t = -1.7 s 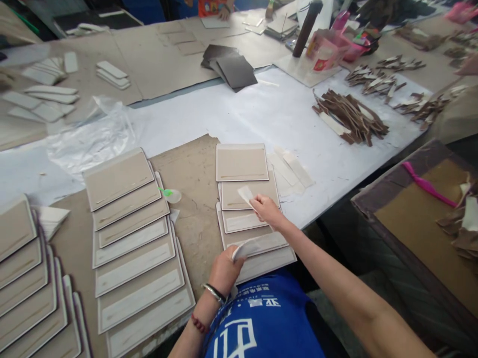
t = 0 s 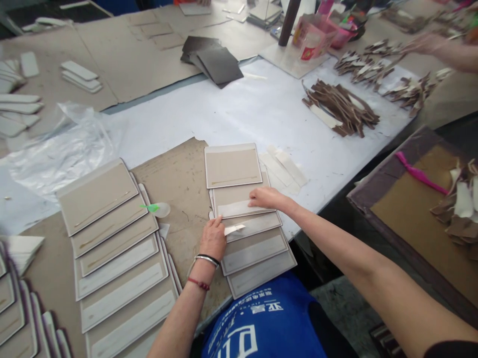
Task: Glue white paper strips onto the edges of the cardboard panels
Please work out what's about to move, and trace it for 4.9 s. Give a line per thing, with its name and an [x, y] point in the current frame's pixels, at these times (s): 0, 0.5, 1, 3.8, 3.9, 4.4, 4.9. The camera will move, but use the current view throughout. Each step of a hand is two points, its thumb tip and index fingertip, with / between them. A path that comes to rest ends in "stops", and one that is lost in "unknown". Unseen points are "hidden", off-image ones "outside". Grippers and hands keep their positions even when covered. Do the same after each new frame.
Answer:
bundle of white paper strips: [228, 232] [228, 232] [229, 233] [230, 231] [229, 228] [220, 208] [221, 201]
white paper strip: hidden hidden hidden [255, 192] [254, 189] [232, 181] [233, 182]
left hand: [219, 233]/[225, 231] [218, 235]/[225, 234] [219, 234]/[224, 234] [232, 239]/[234, 234] [227, 237]/[232, 230] [214, 206]/[220, 205] [216, 201]/[219, 199]
right hand: [249, 205]/[252, 205] [264, 201]/[268, 200] [264, 202]/[268, 201] [255, 183]/[253, 189] [247, 178]/[248, 187] [221, 177]/[228, 181] [220, 177]/[224, 181]

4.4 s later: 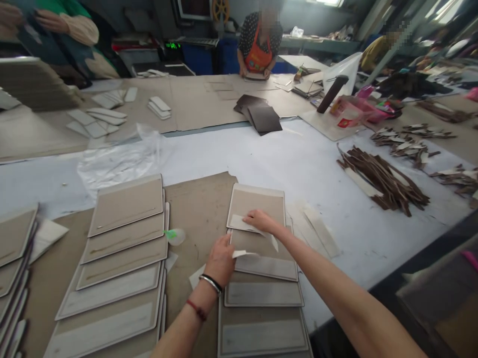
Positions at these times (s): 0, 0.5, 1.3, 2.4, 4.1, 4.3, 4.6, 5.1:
bundle of white paper strips: [235, 256] [238, 246] [238, 243] [239, 245] hidden [237, 263] [200, 347] outside
right hand: [244, 219]/[250, 226] [242, 218]/[245, 223] [273, 224]/[276, 228] [275, 227]/[279, 227] unknown

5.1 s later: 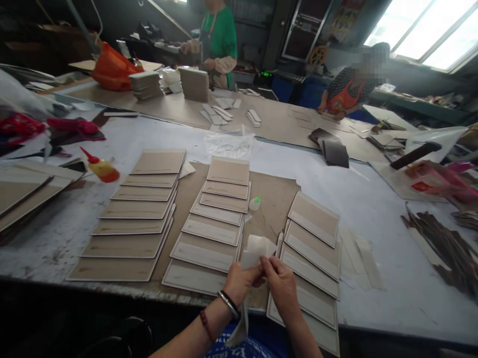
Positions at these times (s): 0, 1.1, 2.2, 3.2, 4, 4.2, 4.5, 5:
bundle of white paper strips: [250, 266] [213, 248] [209, 228] [205, 225] [209, 216] stops
small clear glue bottle with green nozzle: [255, 204] [255, 204] hidden [266, 203] stops
left hand: [267, 261]/[265, 269] [221, 238]/[223, 239] [215, 221]/[215, 223] [204, 221]/[207, 224] [203, 208]/[207, 211] stops
right hand: [262, 258]/[263, 272] [223, 233]/[226, 243] unknown

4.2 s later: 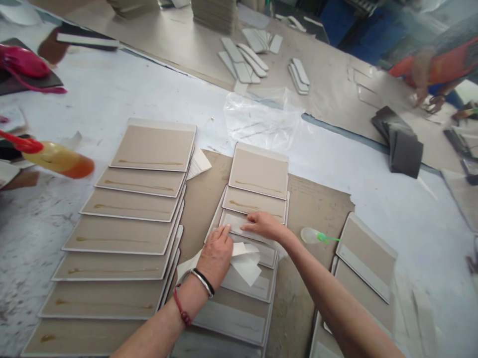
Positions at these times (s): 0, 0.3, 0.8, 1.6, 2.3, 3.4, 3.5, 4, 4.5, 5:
bundle of white paper strips: [235, 258] [236, 256] [237, 258] [237, 259] [237, 259] [238, 266] [238, 266] [231, 280] [245, 272] [238, 235]
white paper strip: hidden hidden hidden hidden hidden hidden hidden [247, 248] [259, 212] [250, 207]
right hand: [244, 228]/[252, 231] [277, 233]/[282, 239] [279, 235]/[281, 238] [278, 236]/[281, 237] [278, 236]/[285, 238] [240, 278]/[248, 268] [248, 267]/[249, 272] [258, 243]/[255, 247] [259, 206]/[262, 215] [243, 201]/[245, 205]

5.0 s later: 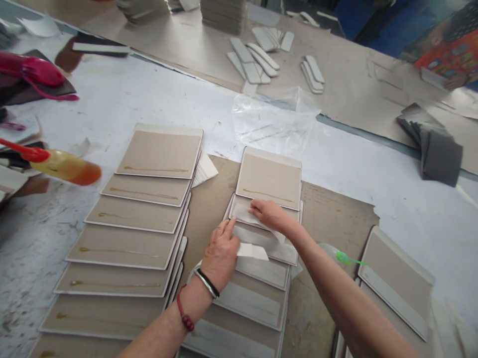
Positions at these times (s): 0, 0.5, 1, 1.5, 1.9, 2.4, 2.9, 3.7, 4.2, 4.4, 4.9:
bundle of white paper strips: [245, 252] [245, 242] [246, 242] [247, 242] [247, 241] [243, 234] [252, 304] [249, 275] [244, 265] [243, 251] [253, 230]
white paper strip: [258, 218] [261, 216] [266, 218] [266, 219] [265, 218] [265, 219] [271, 219] stops
white paper strip: hidden hidden hidden hidden hidden hidden hidden hidden [264, 239] [278, 221] [261, 192]
left hand: [230, 242]/[236, 247] [230, 237]/[237, 240] [230, 237]/[238, 242] [231, 238]/[239, 244] [231, 237]/[238, 243] [233, 235]/[238, 241] [281, 295]/[274, 298] [265, 255]/[255, 245] [259, 246]/[252, 238] [261, 258]/[253, 240] [240, 223]/[247, 226]
right hand: [251, 211]/[253, 216] [248, 211]/[251, 213] [295, 223]/[297, 229] [292, 225]/[294, 227] [291, 226]/[293, 227] [302, 230]/[306, 226] [268, 273]/[273, 283] [268, 249]/[267, 267] [277, 226]/[273, 238] [285, 202]/[284, 210] [257, 185]/[260, 192]

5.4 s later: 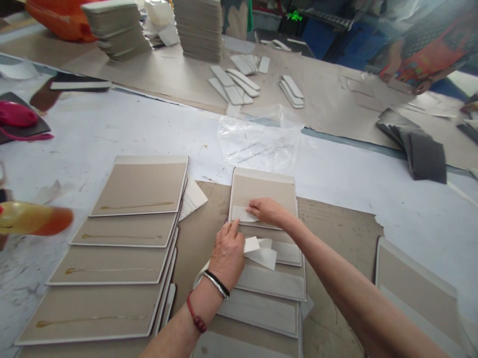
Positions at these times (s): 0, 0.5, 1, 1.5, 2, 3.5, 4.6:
bundle of white paper strips: [252, 250] [252, 245] [251, 245] [250, 246] [251, 247] hidden [266, 253]
right hand: [248, 210]/[251, 216] [253, 218]/[258, 217] [291, 220]/[294, 224] [290, 220]/[291, 222] [290, 221]/[294, 221] outside/[243, 345] [304, 239]/[294, 221]

